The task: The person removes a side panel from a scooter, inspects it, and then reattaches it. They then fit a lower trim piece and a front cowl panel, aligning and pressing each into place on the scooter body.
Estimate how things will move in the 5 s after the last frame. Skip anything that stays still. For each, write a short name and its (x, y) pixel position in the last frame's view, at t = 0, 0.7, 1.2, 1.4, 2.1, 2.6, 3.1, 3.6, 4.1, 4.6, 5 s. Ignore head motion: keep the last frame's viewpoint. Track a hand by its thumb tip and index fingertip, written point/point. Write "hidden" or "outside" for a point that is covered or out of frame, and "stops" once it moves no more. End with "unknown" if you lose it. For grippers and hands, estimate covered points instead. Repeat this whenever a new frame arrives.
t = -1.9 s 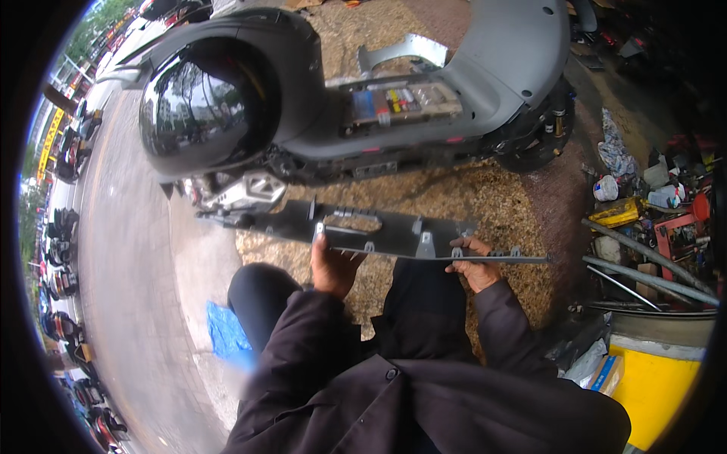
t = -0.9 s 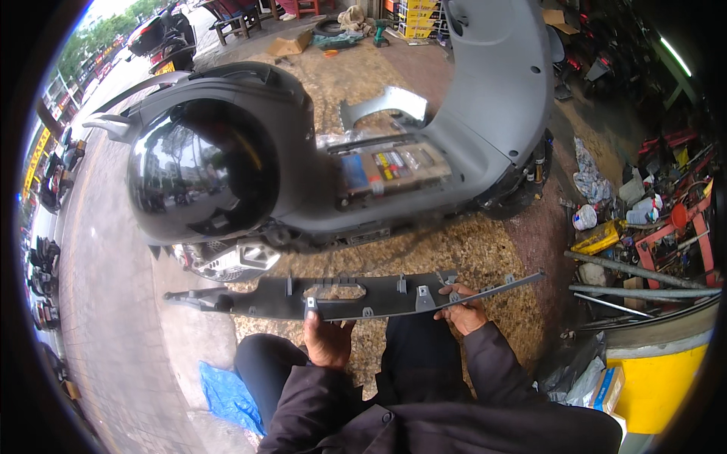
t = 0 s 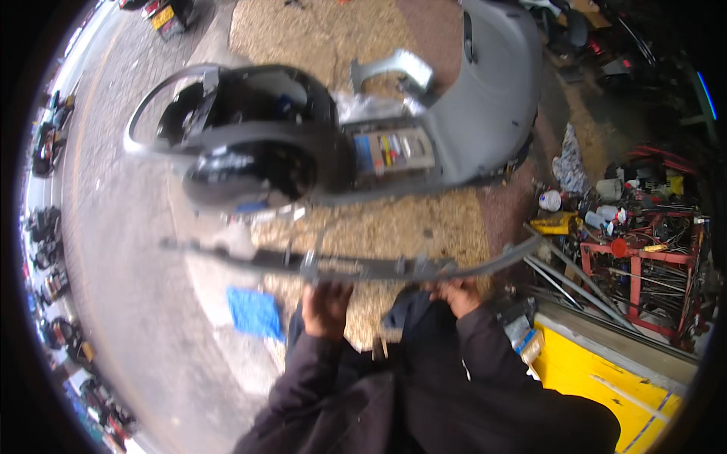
long gray scooter side panel: (369, 269) (547, 222) (646, 188) (662, 168) (623, 109) (577, 67) (573, 36) (553, 25) (524, 16) (502, 13) (492, 11)
left hand: (303, 284)/(313, 268) (528, 241)/(530, 241) (628, 217)/(627, 210) (641, 197)/(639, 186) (619, 125)/(605, 114) (590, 72)/(591, 77) (584, 45)/(587, 51) (501, 44)/(504, 45) (416, 67)/(416, 73) (394, 88)/(392, 92) (394, 98)/(389, 100)
right hand: (441, 281)/(440, 274) (605, 255)/(598, 260) (687, 211)/(684, 220) (698, 192)/(696, 201) (662, 142)/(658, 147) (624, 122)/(624, 130) (597, 56)/(593, 57) (580, 35)/(585, 39) (548, 12)/(552, 16) (520, 3)/(524, 8) (511, 2)/(514, 7)

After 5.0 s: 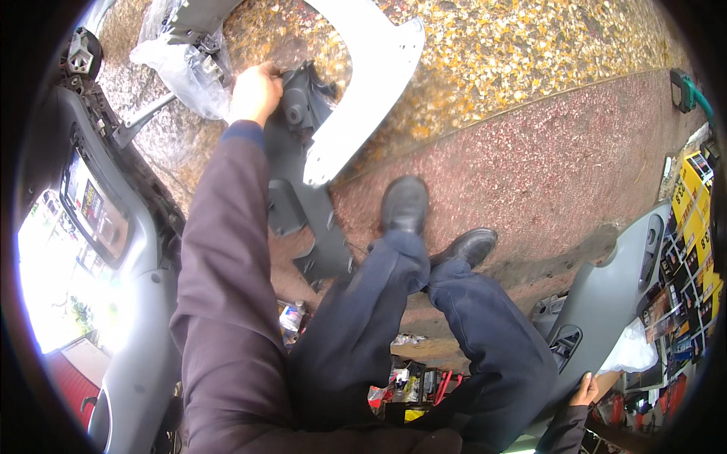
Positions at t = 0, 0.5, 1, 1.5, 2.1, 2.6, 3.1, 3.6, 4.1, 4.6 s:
long gray scooter side panel: (599, 312) (601, 313) (621, 352) outside hidden hidden outside outside outside outside
small oval gray cover: (286, 77) (243, 77) (187, 268) hidden hidden outside outside outside outside outside
small clear plastic bag: hidden (295, 79) (279, 94) (488, 285) (453, 393) stops
left hand: (277, 79)/(275, 70) (213, 84)/(206, 71) (165, 320)/(161, 304) unknown
right hand: (588, 374)/(580, 372) (589, 380)/(582, 376) (594, 419)/(592, 415) outside unknown

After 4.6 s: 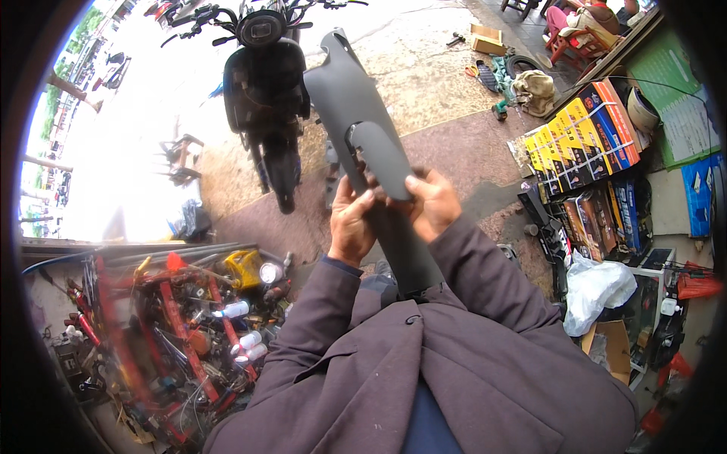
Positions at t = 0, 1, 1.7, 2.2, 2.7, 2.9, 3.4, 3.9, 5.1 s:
long gray scooter side panel: (356, 131) (365, 135) (380, 126) (379, 132) (336, 141) (309, 142) (279, 162) (283, 151) (322, 175)
small oval gray cover: (384, 159) (380, 161) (374, 161) (380, 154) (359, 167) (339, 174) (330, 188) (314, 183) (323, 186)
left hand: (370, 194)/(363, 165) (395, 198)/(389, 179) (384, 197)/(379, 171) (398, 182)/(383, 159) (380, 199)/(369, 178) (357, 212)/(352, 195) (327, 222)/(319, 202) (329, 219)/(316, 183) (337, 218)/(331, 189)
right hand: (407, 176)/(404, 171) (396, 179)/(400, 177) (419, 143)/(412, 140) (398, 167)/(415, 125) (366, 192)/(365, 152) (350, 197)/(346, 167) (338, 201)/(326, 182) (324, 214)/(322, 182) (358, 228)/(329, 181)

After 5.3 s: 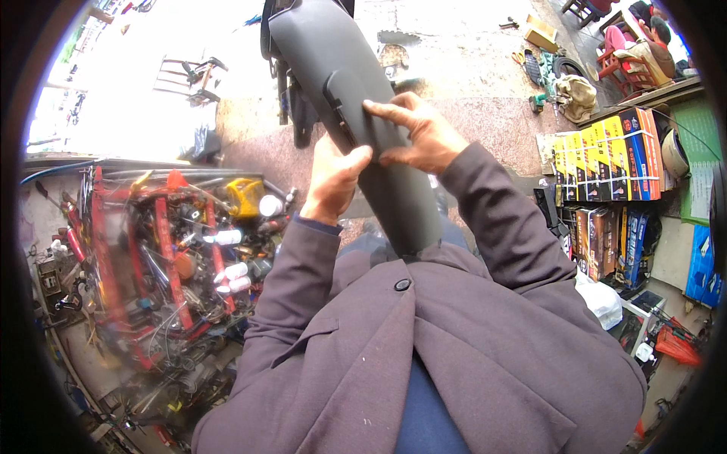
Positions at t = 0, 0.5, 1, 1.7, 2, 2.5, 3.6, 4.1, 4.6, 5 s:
long gray scooter side panel: (359, 100) (364, 95) (357, 65) (367, 63) (402, 78) (398, 59) (399, 75) (403, 85) (404, 81) (396, 93)
small oval gray cover: (357, 111) (362, 109) (376, 95) (383, 96) (399, 100) (398, 91) (409, 133) (413, 144) (411, 146) (393, 138)
left hand: (367, 149)/(368, 119) (380, 148)/(371, 116) (395, 138)/(387, 123) (390, 136)/(391, 117) (405, 147)/(397, 108) (397, 94)/(386, 63) (412, 113)/(410, 96) (409, 117)/(405, 96) (408, 116)/(402, 96) (391, 108)/(384, 90)
right hand: (384, 165)/(365, 107) (387, 161)/(374, 100) (370, 122)/(383, 70) (378, 125)/(392, 66) (398, 49)/outside (397, 49)/outside (414, 110)/(408, 105) (419, 133)/(449, 80) (414, 138)/(458, 80) (404, 169)/(449, 90)

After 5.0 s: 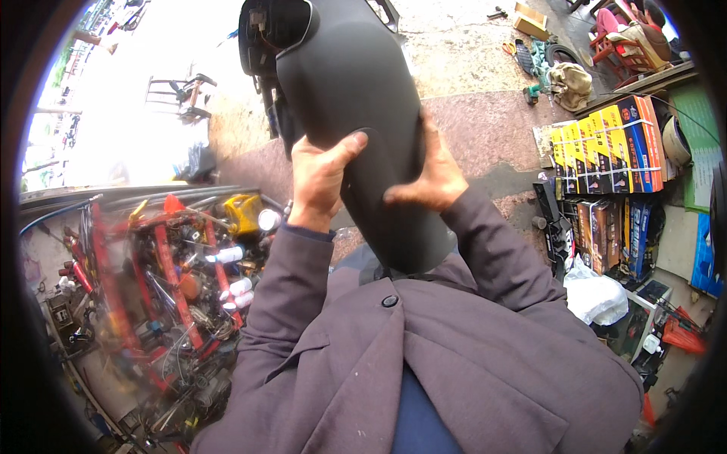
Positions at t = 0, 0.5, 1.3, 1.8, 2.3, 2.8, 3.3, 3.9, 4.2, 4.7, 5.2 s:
long gray scooter side panel: (369, 119) (363, 127) (366, 125) (158, 192) (179, 266) (198, 311) (169, 305) (167, 308) (165, 322) stops
small oval gray cover: (370, 168) (361, 162) (350, 155) (247, 170) (248, 215) (225, 253) (211, 249) (206, 248) (202, 254) stops
left hand: (362, 140)/(354, 118) (379, 207)/(371, 179) (373, 192)/(354, 167) (248, 164)/(270, 139) (255, 197)/(265, 178) (205, 233)/(212, 212) (202, 234)/(215, 206) (201, 231)/(214, 210) (193, 234)/(205, 212) (177, 238)/(189, 214) (168, 245)/(179, 218)
right hand: (386, 196)/(429, 105) (385, 196)/(420, 111) (389, 183)/(434, 102) (289, 267)/(241, 233) (302, 315)/(263, 280) (307, 311)/(268, 269) (282, 310)/(248, 269) (280, 306)/(247, 269) (278, 309)/(246, 270) (281, 311)/(243, 273) (279, 313)/(244, 279)

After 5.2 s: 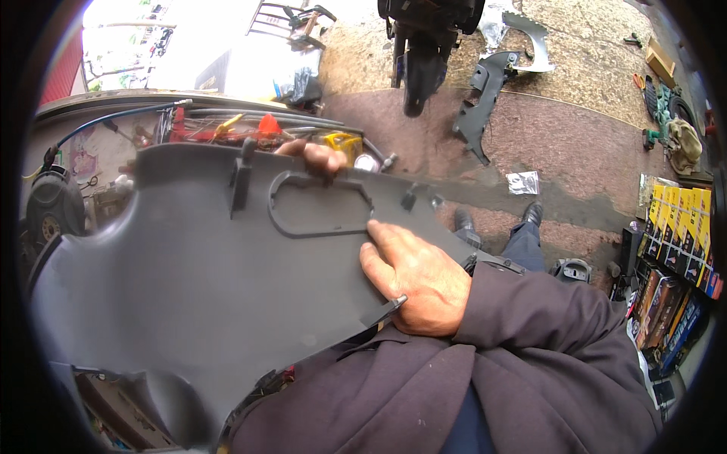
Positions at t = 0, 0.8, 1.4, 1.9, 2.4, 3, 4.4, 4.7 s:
long gray scooter side panel: (244, 267) (256, 256) (369, 110) (436, 104) (459, 121) (458, 129) (441, 160) (442, 161)
small oval gray cover: (321, 205) (334, 200) (360, 192) (427, 181) (443, 181) (443, 176) (422, 183) (423, 181)
left hand: (273, 176)/(299, 150) (279, 185)/(307, 156) (303, 165)/(329, 138) (411, 151)/(406, 132) (445, 158)/(431, 128) (431, 140)/(424, 130) (429, 222)/(409, 181) (430, 221)/(412, 186)
right hand: (392, 292)/(367, 245) (395, 288)/(377, 246) (418, 220)/(431, 140) (443, 159)/(504, 85) (460, 155)/(517, 98) (458, 198)/(516, 122) (440, 221)/(477, 149) (443, 219)/(481, 149)

